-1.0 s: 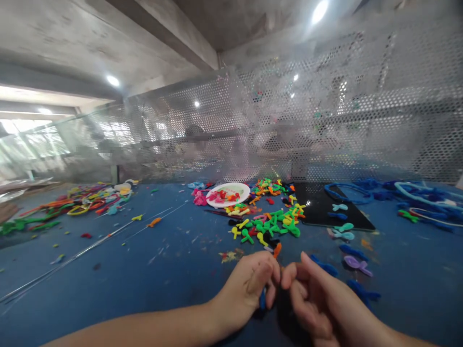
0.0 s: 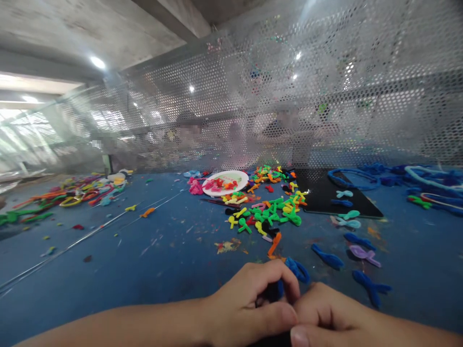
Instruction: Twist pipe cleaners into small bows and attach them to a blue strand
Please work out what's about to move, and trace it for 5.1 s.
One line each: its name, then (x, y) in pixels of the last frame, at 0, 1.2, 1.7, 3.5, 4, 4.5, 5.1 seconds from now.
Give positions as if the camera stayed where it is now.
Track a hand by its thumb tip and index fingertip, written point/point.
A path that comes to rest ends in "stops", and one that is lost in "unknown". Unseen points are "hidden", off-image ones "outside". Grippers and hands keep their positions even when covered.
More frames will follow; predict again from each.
small blue pipe cleaner bow: (280, 288) (268, 276) (264, 268) hidden hidden (260, 299) (256, 281)
left hand: (305, 319)/(298, 309) (297, 291)/(285, 288) (292, 277)/(281, 272) unknown
right hand: (299, 341)/outside (280, 284)/(286, 294) (283, 308)/(296, 337) unknown

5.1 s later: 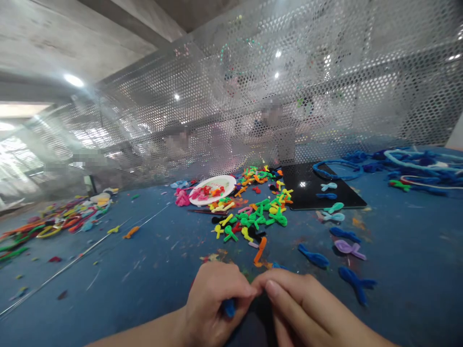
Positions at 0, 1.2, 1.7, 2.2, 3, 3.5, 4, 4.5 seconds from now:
bunch of green and yellow pipe cleaner bows: (251, 173) (251, 173) (254, 166) (222, 146) (241, 169) (251, 182) stops
left hand: (249, 289)/(252, 296) (253, 167)/(251, 163) (260, 161)/(256, 159) (228, 136)/(229, 136) unknown
right hand: (257, 285)/(251, 315) outside unknown

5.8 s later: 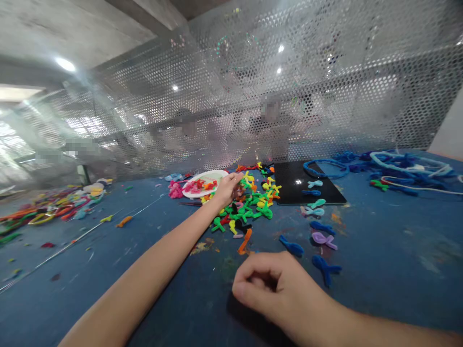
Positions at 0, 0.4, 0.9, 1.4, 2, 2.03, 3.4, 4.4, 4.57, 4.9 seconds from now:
bunch of green and yellow pipe cleaner bows: (247, 181) (242, 177) (240, 226) (243, 236) (250, 233) stops
left hand: (245, 174)/(240, 180) (242, 180)/(233, 175) (240, 240)/(231, 227) (253, 254)/(239, 230) (249, 245)/(240, 223) (245, 239)/(238, 221) (258, 261)/(258, 250) (257, 255)/(257, 245) (254, 252)/(250, 242) (251, 257)/(249, 239)
right hand: (234, 292)/(235, 302) (278, 205)/(288, 229) (254, 248)/(258, 242) (254, 248)/(254, 250) (263, 238)/(270, 258) (264, 236)/(272, 256) (259, 249)/(262, 249) (261, 242)/(264, 250) (256, 242)/(263, 252) (251, 246)/(263, 249)

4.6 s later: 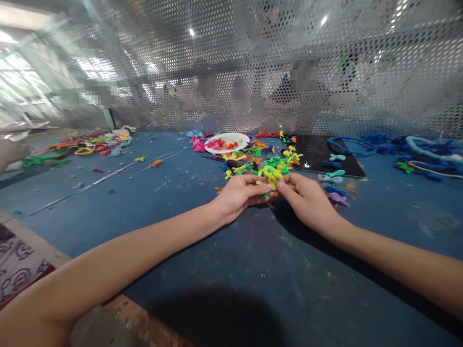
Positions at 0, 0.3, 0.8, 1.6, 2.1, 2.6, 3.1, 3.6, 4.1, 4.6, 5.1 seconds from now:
bunch of green and yellow pipe cleaner bows: (271, 176) (276, 173) (250, 164) (274, 178) (275, 178) (275, 179) (281, 177) (276, 176) (275, 175) (271, 179) (274, 187)
left hand: (275, 189)/(271, 183) (275, 188)/(271, 180) (254, 167)/(248, 167) (275, 191)/(269, 192) (272, 186)/(272, 185) (268, 189)/(270, 190) (273, 188)/(272, 192) (268, 189)/(266, 192) (272, 182)/(267, 190) (272, 194)/(264, 202) (272, 202)/(251, 215)
right hand: (277, 183)/(280, 192) (276, 181)/(283, 188) (264, 250)/(272, 259) (272, 191)/(273, 197) (272, 187)/(272, 190) (269, 192)/(276, 197) (276, 181)/(281, 195) (268, 193)/(275, 204) (276, 186)/(278, 196) (271, 190)/(271, 191) (273, 184)/(282, 198)

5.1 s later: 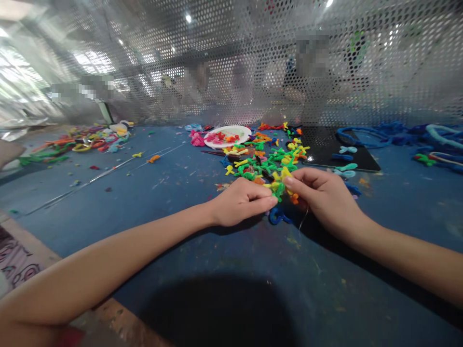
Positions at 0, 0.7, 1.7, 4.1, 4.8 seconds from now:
bunch of green and yellow pipe cleaner bows: (280, 184) (217, 139) (227, 129) (240, 153) (237, 156)
yellow pipe cleaner bow: hidden (332, 147) (312, 239) (312, 239) hidden
orange pipe cleaner bow: (294, 198) (330, 167) (451, 292) stops
left hand: (278, 201)/(254, 216) (223, 148)/(220, 159) (228, 139)/(233, 156) (237, 151)/(241, 164) (231, 151)/(229, 160)
right hand: (279, 181)/(289, 196) (318, 154)/(321, 164) outside/(394, 211) (428, 287)/(377, 259) (367, 146)/(366, 161)

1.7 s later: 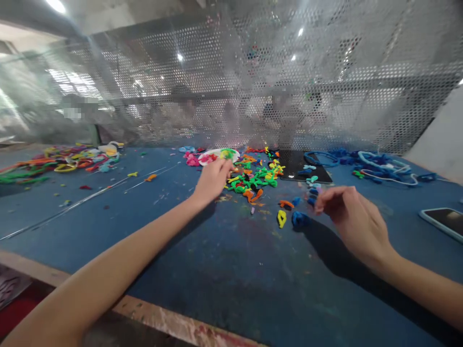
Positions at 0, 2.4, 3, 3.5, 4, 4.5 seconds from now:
bunch of green and yellow pipe cleaner bows: (227, 155) (236, 172) (234, 174) (244, 183) (256, 193) (270, 205)
left hand: (228, 162)/(231, 174) (234, 170)/(237, 180) (228, 171)/(229, 177) (204, 160)/(201, 164) (204, 157)/(204, 165) (270, 207)/(262, 217)
right hand: (346, 187)/(325, 201) (342, 238)/(321, 231) (313, 167)/(313, 175) (401, 169)/(423, 169) (448, 188)/(451, 196) (360, 201)/(352, 187)

